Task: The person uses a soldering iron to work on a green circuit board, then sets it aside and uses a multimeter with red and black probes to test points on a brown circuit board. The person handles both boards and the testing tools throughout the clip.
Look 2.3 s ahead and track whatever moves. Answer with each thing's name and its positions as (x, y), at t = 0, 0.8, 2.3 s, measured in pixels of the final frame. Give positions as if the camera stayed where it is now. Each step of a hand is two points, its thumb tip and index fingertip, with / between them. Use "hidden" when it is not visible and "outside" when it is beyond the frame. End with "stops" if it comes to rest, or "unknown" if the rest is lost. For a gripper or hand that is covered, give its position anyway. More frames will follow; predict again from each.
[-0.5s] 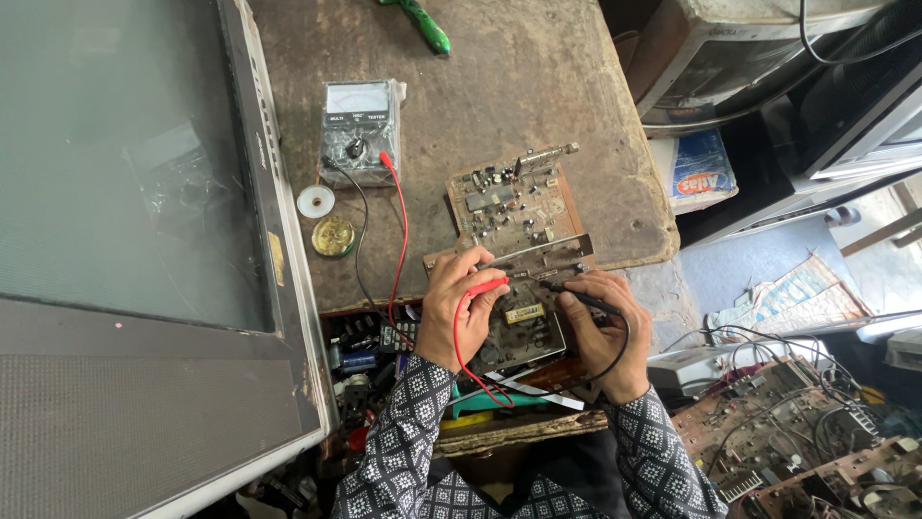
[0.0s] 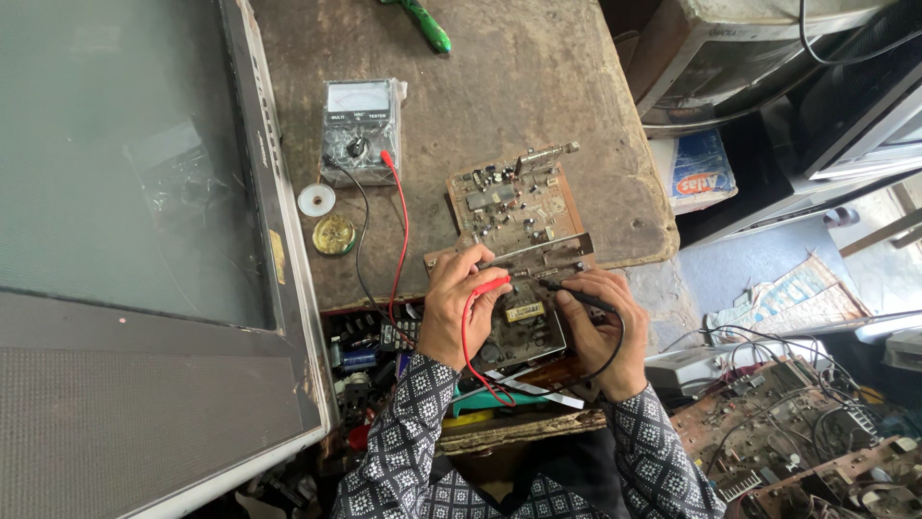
red multimeter probe: (491, 285) (491, 283) (504, 260)
left hand: (512, 288)/(505, 273) (513, 286)/(504, 273) (524, 273)/(517, 261)

